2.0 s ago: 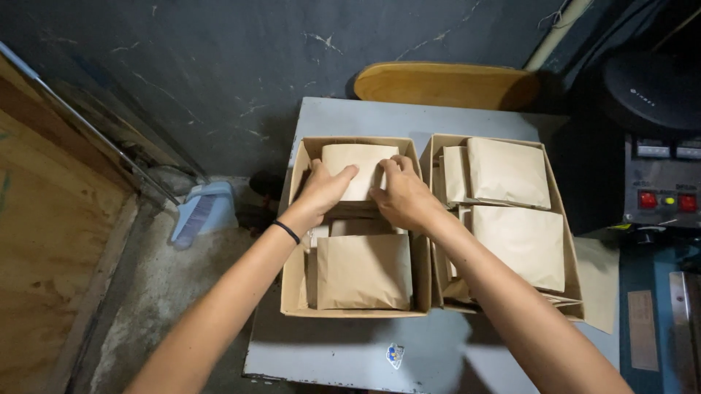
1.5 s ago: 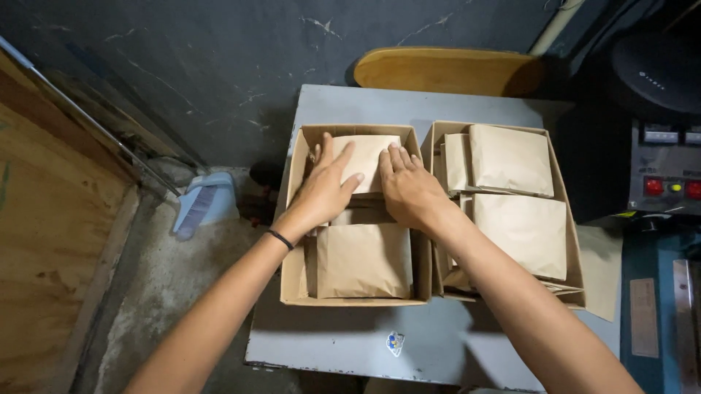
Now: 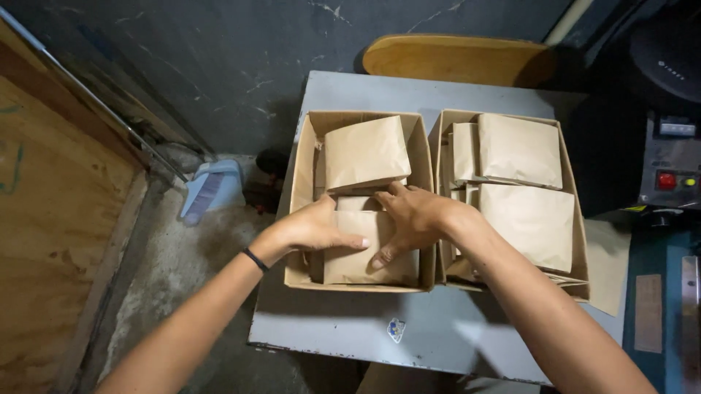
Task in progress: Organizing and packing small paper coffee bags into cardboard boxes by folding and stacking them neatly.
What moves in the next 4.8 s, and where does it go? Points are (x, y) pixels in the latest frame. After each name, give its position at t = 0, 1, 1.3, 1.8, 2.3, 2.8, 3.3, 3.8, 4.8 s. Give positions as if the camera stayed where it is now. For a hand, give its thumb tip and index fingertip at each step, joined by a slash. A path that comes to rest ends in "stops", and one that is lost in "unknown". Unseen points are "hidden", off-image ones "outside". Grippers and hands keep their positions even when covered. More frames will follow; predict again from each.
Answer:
stack of brown paper coffee bags: (369, 247) (369, 236) (365, 233) (370, 218) (371, 216) (363, 225) (369, 234) stops
left hand: (373, 248)/(333, 210) (380, 226)/(360, 211) (367, 210)/(353, 213) (367, 207)/(327, 202) (385, 220)/(340, 209) (374, 235)/(345, 213) (359, 239)/(336, 188) (395, 206)/(390, 166) (334, 170)/(298, 123)
right hand: (372, 272)/(380, 200) (396, 253)/(389, 209) (393, 277)/(392, 225) (404, 258)/(392, 219) (401, 261)/(394, 217) (381, 272)/(376, 232) (387, 227)/(380, 220) (404, 197)/(397, 167) (571, 194)/(589, 175)

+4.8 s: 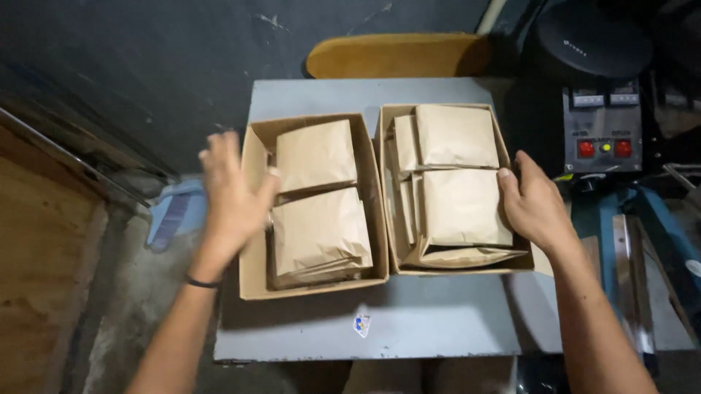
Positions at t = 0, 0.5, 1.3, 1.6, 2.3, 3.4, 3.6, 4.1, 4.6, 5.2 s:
brown paper coffee bag: (466, 256) (466, 256) (466, 256) (466, 256) (477, 270) (400, 214) (350, 216) (324, 219) stops
left hand: (275, 176)/(231, 134) (259, 174)/(259, 157) (256, 186)/(242, 157) (339, 258)/(345, 236) (434, 281)/(435, 269) (343, 181)/(347, 187) (304, 180)/(308, 181) (283, 191)/(280, 185) (307, 220)/(301, 188) (325, 240)/(325, 198)
right hand: (502, 172)/(519, 152) (508, 179)/(504, 158) (521, 200)/(515, 166) (505, 237)/(503, 196) (508, 279)/(503, 258) (423, 208)/(436, 194) (380, 198)/(391, 188) (358, 197)/(357, 182) (316, 246)/(318, 202) (326, 247)/(329, 203)

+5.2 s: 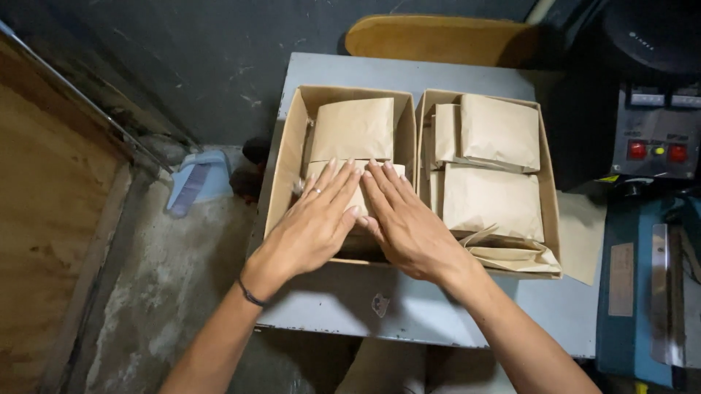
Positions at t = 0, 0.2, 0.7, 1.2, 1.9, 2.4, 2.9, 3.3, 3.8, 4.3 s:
brown paper coffee bag: (355, 194) (356, 194) (337, 196) stops
brown paper coffee bag: (513, 256) (513, 256) (512, 257) (511, 258) (511, 211) (497, 193) (495, 200) (504, 200) (498, 196) (510, 198)
left hand: (357, 213)/(360, 172) (358, 211)/(361, 172) (413, 226)/(417, 187) (486, 262)/(482, 249) (509, 177)/(501, 176) (515, 215)/(487, 158) (518, 241)/(492, 182) (507, 237)/(489, 182) (500, 215)/(490, 183) (513, 200)/(518, 159)
right hand: (357, 220)/(364, 178) (364, 220)/(370, 181) (464, 240)/(450, 204) (544, 280)/(531, 246) (563, 183)/(565, 163) (545, 158)/(536, 166) (548, 162)/(534, 166) (559, 176)/(558, 163) (509, 198)/(531, 158) (510, 197)/(530, 159)

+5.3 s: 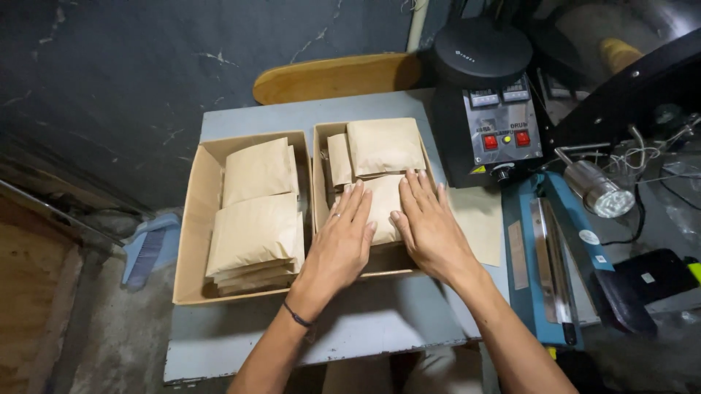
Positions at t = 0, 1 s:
left hand: (373, 225)/(370, 191) (367, 293)/(371, 280)
right hand: (391, 214)/(401, 182) (632, 343)/(647, 313)

